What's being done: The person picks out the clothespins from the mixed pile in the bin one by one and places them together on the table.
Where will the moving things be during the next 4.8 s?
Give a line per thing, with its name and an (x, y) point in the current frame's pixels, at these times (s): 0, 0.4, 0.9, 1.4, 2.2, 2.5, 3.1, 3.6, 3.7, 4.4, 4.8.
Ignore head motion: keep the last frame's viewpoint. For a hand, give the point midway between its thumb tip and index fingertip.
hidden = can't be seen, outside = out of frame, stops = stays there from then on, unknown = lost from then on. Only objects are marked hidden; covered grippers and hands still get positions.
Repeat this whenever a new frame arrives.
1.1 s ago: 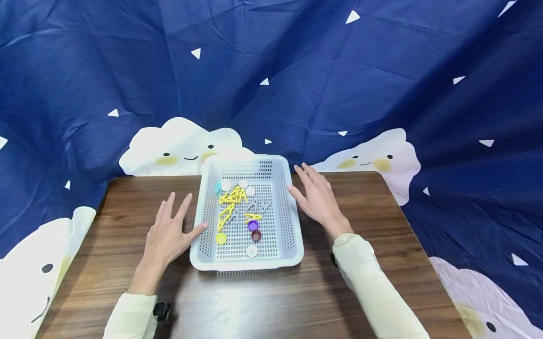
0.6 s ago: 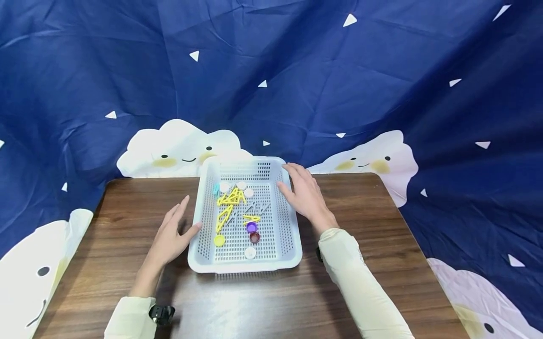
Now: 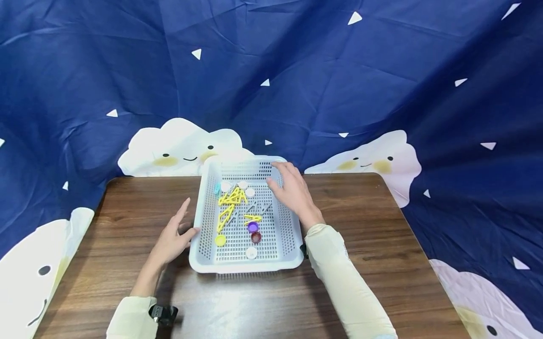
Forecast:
left hand: (200, 212) (201, 214) (202, 217) (205, 219) stops
right hand: (276, 170) (268, 173) (262, 178) (259, 185) (253, 190) (250, 193) (247, 198) (247, 198) (246, 198) (248, 196) (249, 194)

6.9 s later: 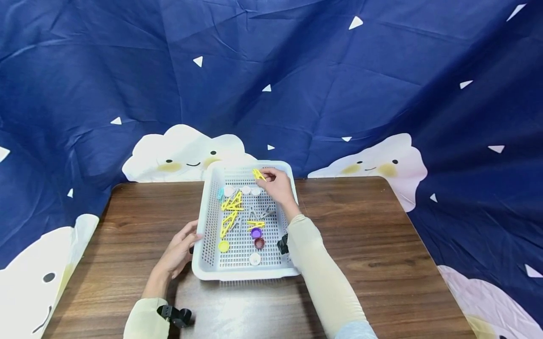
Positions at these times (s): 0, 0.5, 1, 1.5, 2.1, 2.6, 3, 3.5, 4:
yellow clothespin: (259, 175) (268, 171) (282, 168) (292, 167) (303, 174) (308, 182) (308, 189) (311, 195) (311, 202)
right hand: (264, 176) (273, 172) (287, 169) (298, 169) (309, 175) (314, 183) (314, 190) (316, 197) (318, 202)

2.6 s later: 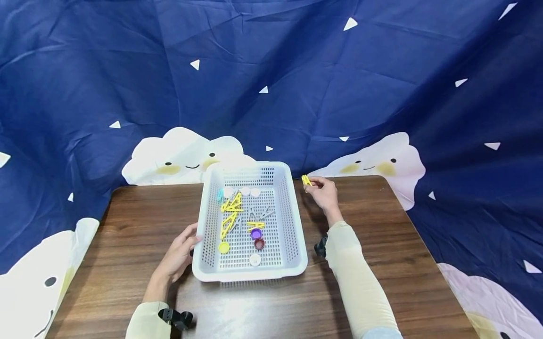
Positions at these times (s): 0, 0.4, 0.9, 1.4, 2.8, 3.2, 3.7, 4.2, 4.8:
yellow clothespin: (306, 182) (307, 190) (310, 195) (310, 202) stops
right hand: (312, 183) (313, 190) (315, 197) (317, 202) (320, 198) (320, 192) (314, 183) (311, 175) (303, 169)

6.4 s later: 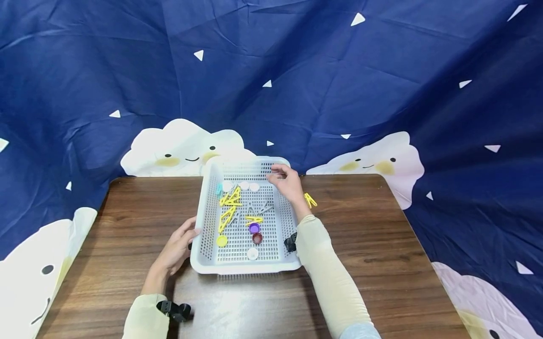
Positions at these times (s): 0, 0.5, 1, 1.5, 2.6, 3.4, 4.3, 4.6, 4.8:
yellow clothespin: (233, 202) (233, 202) (233, 202) (233, 202) (233, 202) (235, 198) (238, 190) (240, 187) (241, 185)
right hand: (275, 172) (265, 179) (258, 179) (248, 186) (241, 201) (241, 200) (244, 190) (246, 188) (247, 185)

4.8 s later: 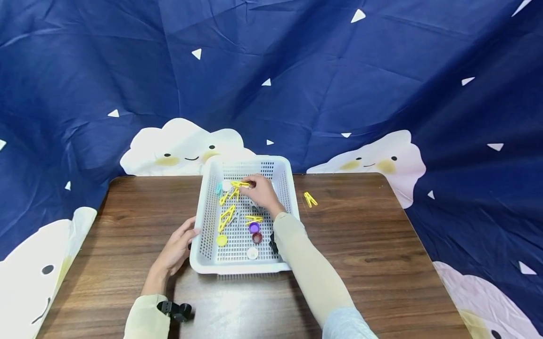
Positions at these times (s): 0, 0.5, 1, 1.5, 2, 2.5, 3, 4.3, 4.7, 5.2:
yellow clothespin: (241, 185) (247, 179) (254, 176) (263, 170) (270, 167) (277, 161) (288, 160) (311, 177) (314, 181) (316, 185)
right hand: (246, 185) (253, 180) (261, 177) (269, 171) (275, 168) (283, 163) (295, 163) (317, 177) (320, 182) (323, 186)

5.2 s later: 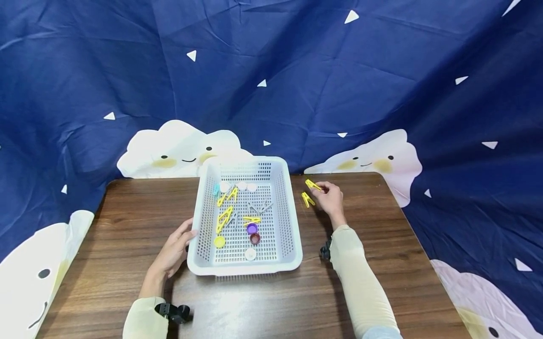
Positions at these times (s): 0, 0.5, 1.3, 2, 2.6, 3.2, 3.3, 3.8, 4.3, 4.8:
right hand: (320, 186) (323, 191) (321, 195) (321, 195) (323, 190) (317, 177) (316, 176) (310, 167) (304, 162) (295, 159)

